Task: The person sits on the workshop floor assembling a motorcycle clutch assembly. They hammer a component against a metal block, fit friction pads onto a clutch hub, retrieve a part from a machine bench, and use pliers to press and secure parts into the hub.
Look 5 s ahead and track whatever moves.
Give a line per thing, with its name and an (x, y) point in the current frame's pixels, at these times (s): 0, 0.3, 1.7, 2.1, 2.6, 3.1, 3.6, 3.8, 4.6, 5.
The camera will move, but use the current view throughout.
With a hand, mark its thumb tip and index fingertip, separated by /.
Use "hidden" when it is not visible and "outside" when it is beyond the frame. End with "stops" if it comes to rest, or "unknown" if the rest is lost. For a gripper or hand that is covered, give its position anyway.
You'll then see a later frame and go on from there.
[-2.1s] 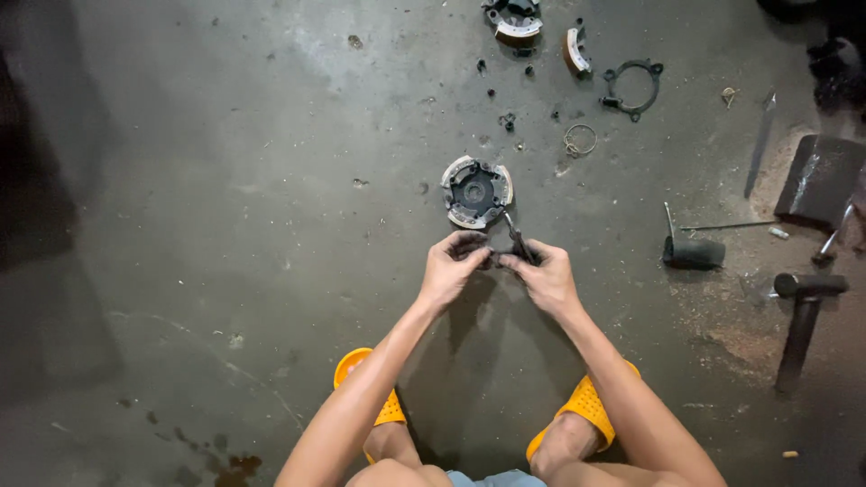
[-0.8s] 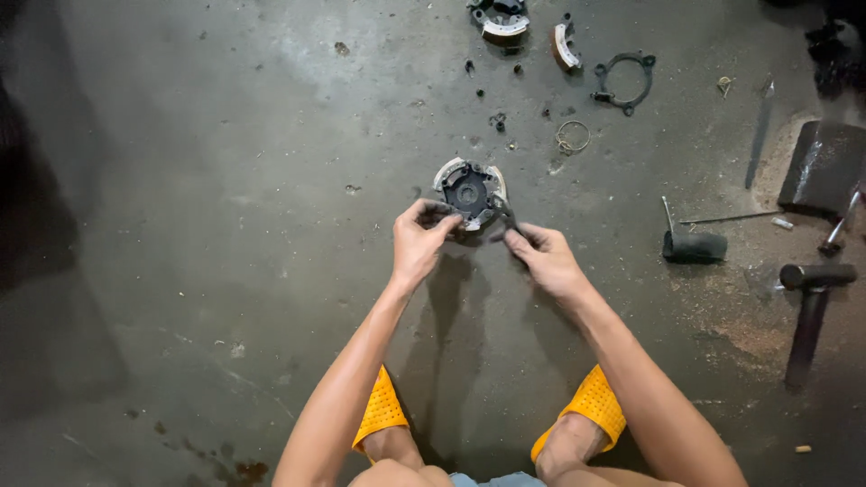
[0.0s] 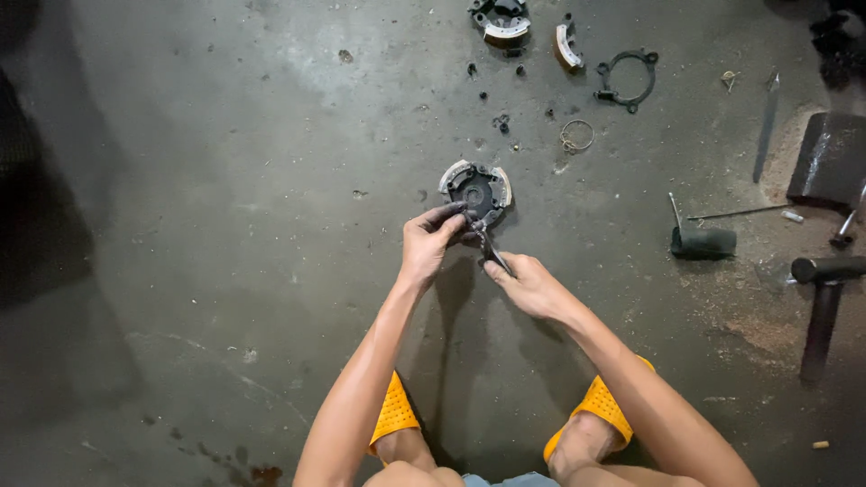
black-handled pliers: (492, 252) (494, 252) (497, 248) (494, 251) (494, 253) (496, 253) (496, 254) (496, 258) (505, 274) (495, 254)
left hand: (463, 217)/(460, 205) (479, 230)/(474, 216) (461, 220)/(457, 213) (468, 227)/(466, 217) (468, 235)/(475, 230) (471, 235)/(481, 229) (473, 230)/(483, 231) (470, 233)/(481, 233) (467, 226)/(473, 209) (459, 217)/(458, 204)
right hand: (491, 265)/(497, 282) (495, 266)/(500, 284) (500, 258)/(504, 281) (499, 262)/(491, 266) (497, 265)/(508, 288) (487, 271)/(503, 285) (486, 283)/(501, 287) (486, 283)/(500, 288) (510, 288)/(518, 310) (501, 267)/(509, 293)

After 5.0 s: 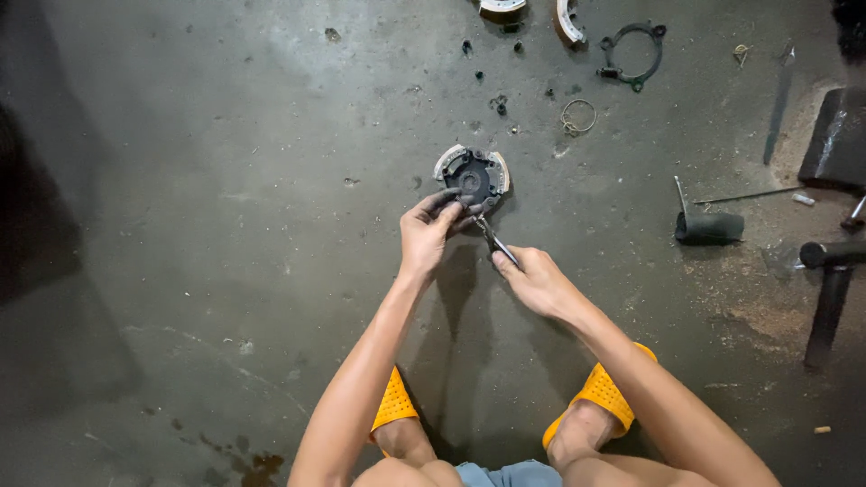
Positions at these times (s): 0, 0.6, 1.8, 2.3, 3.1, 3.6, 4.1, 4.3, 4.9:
round clutch hub with friction pads: (471, 181) (473, 181) (472, 181) (472, 183) (471, 183) (471, 181) (470, 183) (474, 181) (488, 174)
black-handled pliers: (495, 242) (500, 243) (504, 243) (522, 218) (523, 205) (533, 209) (496, 200) (531, 178) (612, 58)
left hand: (458, 204)/(457, 190) (474, 220)/(479, 215) (477, 216)/(486, 222) (477, 217)/(473, 206) (484, 231)/(485, 225) (479, 207)/(473, 199) (474, 215)/(473, 204) (485, 208)/(462, 180) (484, 220)/(496, 155)
right hand: (501, 256)/(510, 283) (504, 254)/(511, 279) (496, 268)/(504, 278) (510, 237)/(508, 244) (513, 221)/(517, 230) (525, 224)/(523, 237) (505, 214)/(513, 221) (535, 191)/(536, 210) (607, 87)/(621, 73)

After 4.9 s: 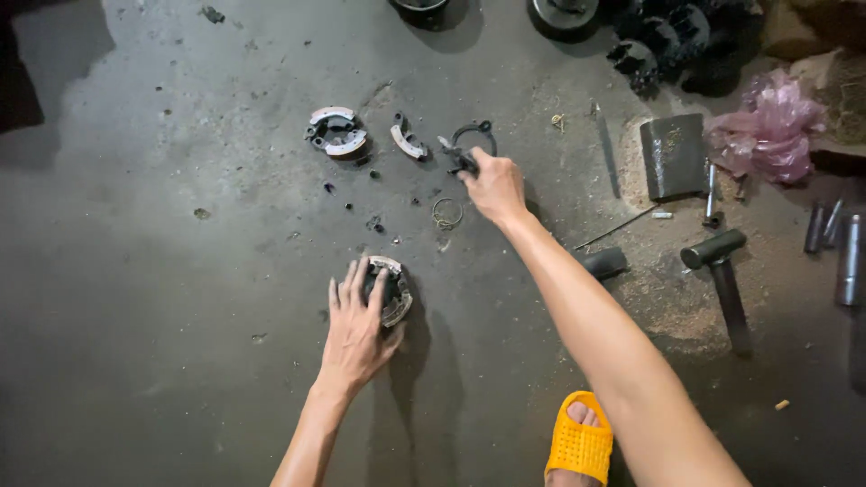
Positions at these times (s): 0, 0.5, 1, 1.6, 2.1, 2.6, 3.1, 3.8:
round clutch hub with friction pads: (384, 289) (373, 294) (380, 293) (371, 301) stops
black-handled pliers: (459, 156) (410, 274) (402, 323) (406, 329) (402, 330) (408, 327) (405, 328) (416, 323)
small black coil spring: (456, 169) (415, 235) (372, 305) (371, 313) (370, 318) hidden hidden (373, 309)
left hand: (397, 330)/(384, 273) (385, 297)/(382, 287) (355, 302)/(348, 289) (368, 318)/(367, 313) (365, 323)/(370, 318) (368, 324)/(375, 322) (370, 322)/(373, 322) (353, 321)/(350, 302)
right hand: (465, 178)/(472, 164) (411, 289)/(416, 295) (405, 335)/(419, 348) (408, 341)/(428, 355) (406, 343)/(426, 362) (411, 355)/(426, 361) (413, 348)/(424, 361) (421, 336)/(441, 349)

